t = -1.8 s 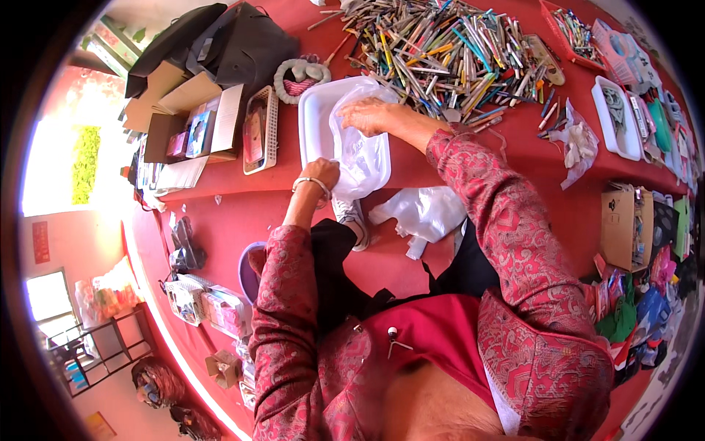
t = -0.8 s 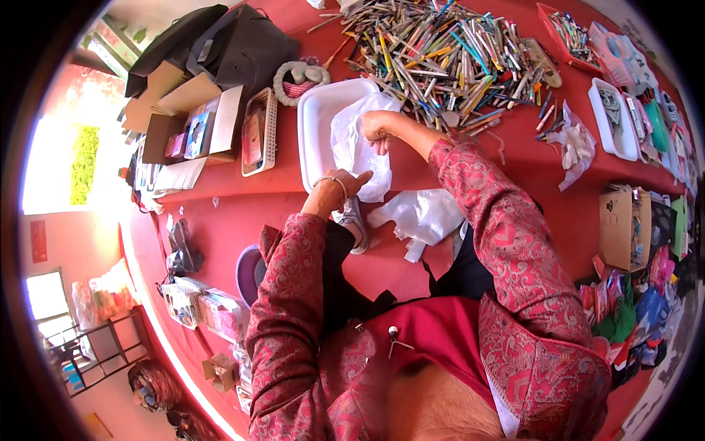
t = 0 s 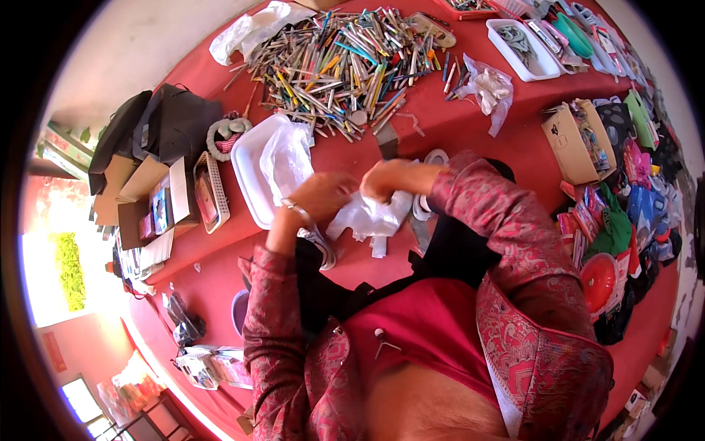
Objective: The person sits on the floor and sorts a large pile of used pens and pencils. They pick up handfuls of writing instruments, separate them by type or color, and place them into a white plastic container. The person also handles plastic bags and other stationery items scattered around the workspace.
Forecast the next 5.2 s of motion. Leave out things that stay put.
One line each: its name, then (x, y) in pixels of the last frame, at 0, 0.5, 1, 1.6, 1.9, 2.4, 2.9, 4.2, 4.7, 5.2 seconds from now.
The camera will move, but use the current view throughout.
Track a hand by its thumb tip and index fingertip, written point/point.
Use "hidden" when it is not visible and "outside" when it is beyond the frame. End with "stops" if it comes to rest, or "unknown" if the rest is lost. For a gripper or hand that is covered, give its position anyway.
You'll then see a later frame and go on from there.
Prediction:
thin dark brown pencil: hidden hidden (362, 113) (342, 143) (349, 147) stops
bunch of grey, black and orange pens: hidden hidden hidden hidden hidden (389, 116) (344, 70) (336, 69) (347, 82) (327, 137)
left hand: (350, 194)/(355, 186) (365, 211)/(356, 205) (360, 199)/(356, 193) (361, 210)/(359, 200) (358, 213)/(357, 194) (359, 208)/(358, 201) (368, 209)/(366, 205) (374, 212)/(371, 206) (336, 137)/(335, 127) (308, 125)/(329, 125)
right hand: (388, 201)/(381, 198) (351, 129)/(368, 118) (373, 125)/(379, 139) (357, 146)/(360, 147) (386, 120)/(374, 111) (399, 111)/(398, 109) (343, 83)/(355, 82) (340, 83)/(348, 82) (335, 83)/(338, 90) (318, 144)/(322, 144)

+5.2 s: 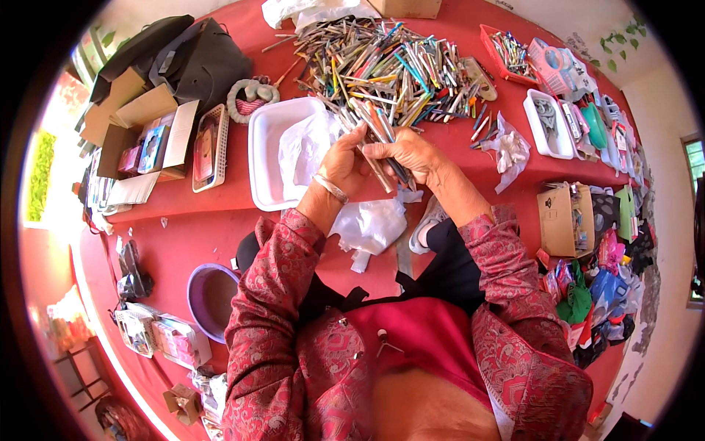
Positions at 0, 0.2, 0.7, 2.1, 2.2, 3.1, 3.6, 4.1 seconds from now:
bunch of grey, black and orange pens: (377, 146) (374, 141) (358, 143) (355, 155) (340, 155) (352, 160) (349, 177) (366, 181)
left hand: (362, 126)/(382, 134) (353, 122)/(371, 126) (338, 117)/(356, 116) (369, 140)/(371, 140) (356, 134)/(357, 136) (351, 137)/(365, 142) (364, 164)/(370, 159) (385, 184)/(384, 179)
right hand: (367, 148)/(369, 149) (370, 138)/(370, 147) (389, 145)/(375, 125) (383, 109)/(379, 130) (385, 112)/(376, 125) (369, 112)/(367, 135) (352, 125)/(345, 129) (344, 145)/(351, 149)

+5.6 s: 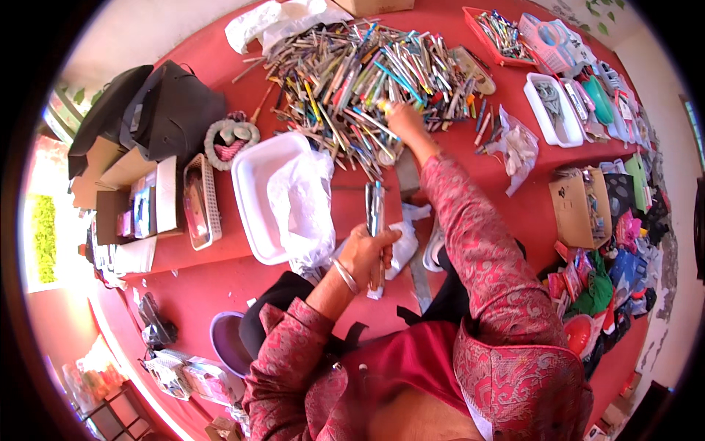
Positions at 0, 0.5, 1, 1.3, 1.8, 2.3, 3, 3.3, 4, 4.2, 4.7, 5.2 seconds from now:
bunch of grey, black and orange pens: (374, 226) (351, 226) (349, 227) (356, 222) (349, 220) (342, 224) (364, 222) (363, 225) (364, 245) (367, 248) (300, 189) (325, 189)
bunch of yellow and white pens: (386, 107) (438, 132) (414, 137) (400, 141) (449, 142) (377, 198) (374, 201) hidden hidden hidden hidden hidden
left hand: (396, 233)/(390, 241) (370, 212)/(363, 224) (368, 218)/(362, 229) (378, 218)/(369, 226) (367, 201)/(361, 215) (342, 188)/(369, 203) (386, 226)/(392, 211) (372, 244)/(387, 214) (369, 250)/(381, 225) (370, 244)/(380, 225) (341, 198)/(332, 178) (359, 201)/(353, 196)
right hand: (386, 114)/(393, 111) (450, 110)/(446, 113) (417, 114)/(424, 117) (396, 123)/(408, 126) (439, 122)/(436, 127) (361, 189)/(361, 188) (346, 171)/(349, 168) (378, 131)/(363, 137) (324, 182)/(342, 187) (320, 186)/(334, 182) (373, 172)/(337, 183) (376, 161)/(346, 183)

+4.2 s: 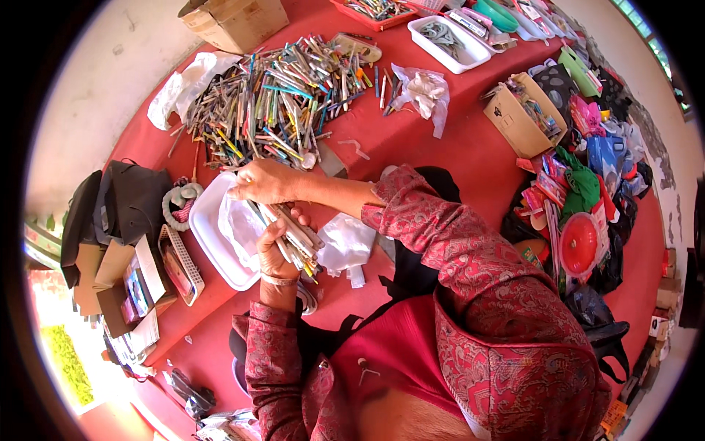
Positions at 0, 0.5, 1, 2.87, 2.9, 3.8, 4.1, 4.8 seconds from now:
bunch of grey, black and orange pens: (284, 229) (222, 204) (238, 195) (278, 180) (276, 181) (260, 241) (250, 244) (242, 230)
left hand: (280, 223)/(288, 206) (241, 197)/(234, 186) (258, 194)/(255, 192) (250, 219)/(262, 209) (246, 224)/(255, 215) (255, 276)/(253, 266) (248, 270)/(239, 262) (234, 246)/(194, 228)
right hand: (231, 197)/(246, 191) (274, 170)/(255, 192) (267, 159)/(263, 189) (255, 166)/(254, 167) (255, 161)/(254, 166) (238, 234)/(241, 233) (231, 233)/(235, 231) (285, 161)/(286, 169)

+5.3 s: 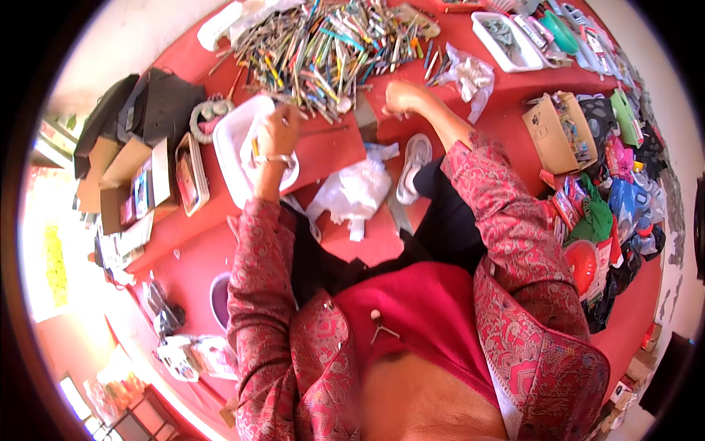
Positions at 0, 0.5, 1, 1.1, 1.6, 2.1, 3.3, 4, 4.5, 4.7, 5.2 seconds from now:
bunch of teal and white pens: hidden hidden hidden hidden hidden hidden hidden hidden (361, 59) (344, 68) (334, 53)
left hand: (296, 110)/(290, 103) (339, 174)/(338, 169) (329, 196)/(327, 184) (330, 190)/(327, 186) (334, 204)/(331, 192) (339, 206)/(339, 185) (342, 207)/(342, 189) (352, 202)/(351, 192) (358, 188)/(356, 186) (356, 189)/(353, 187) (350, 188)/(348, 188)
right hand: (389, 111)/(401, 114) (358, 65)/(366, 71) (356, 17)/(382, 7) (356, 23)/(380, 16) (360, 45)/(365, 34) (374, 72)/(375, 52) (424, 76)/(415, 62) (404, 81)/(411, 79) (358, 63)/(367, 64) (343, 81)/(358, 64) (331, 59)/(338, 62)

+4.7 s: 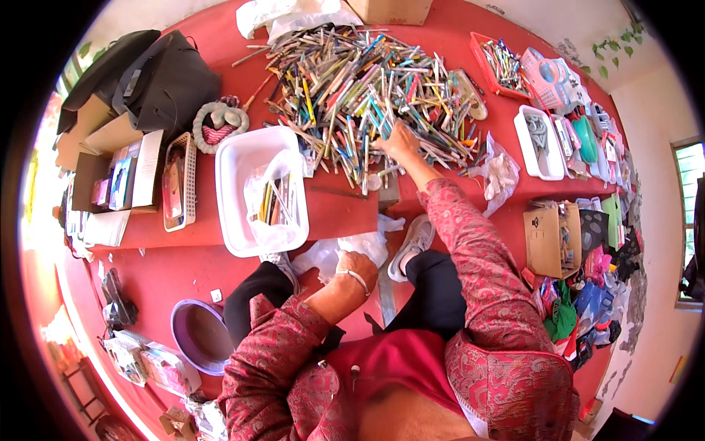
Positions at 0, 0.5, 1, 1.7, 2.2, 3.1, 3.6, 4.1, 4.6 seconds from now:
bunch of teal and white pens: (382, 127) (380, 109) (383, 113) (354, 187) (313, 215) (289, 201) (301, 215) (323, 190) (297, 218)
left hand: (365, 277)/(361, 272) (359, 275)/(356, 272) (351, 202)/(354, 192) (301, 190)/(298, 192) (307, 190)/(319, 196) (258, 179)/(283, 173) (278, 189)/(304, 182) (279, 190)/(311, 192) (308, 220)/(323, 249)
right hand: (377, 142)/(397, 127) (375, 115)/(381, 120) (382, 109)/(382, 120) (347, 183)/(347, 192) (308, 234)/(308, 228) (350, 168)/(359, 193) (317, 229)/(324, 224) (328, 220)/(319, 201) (333, 217)/(322, 205)

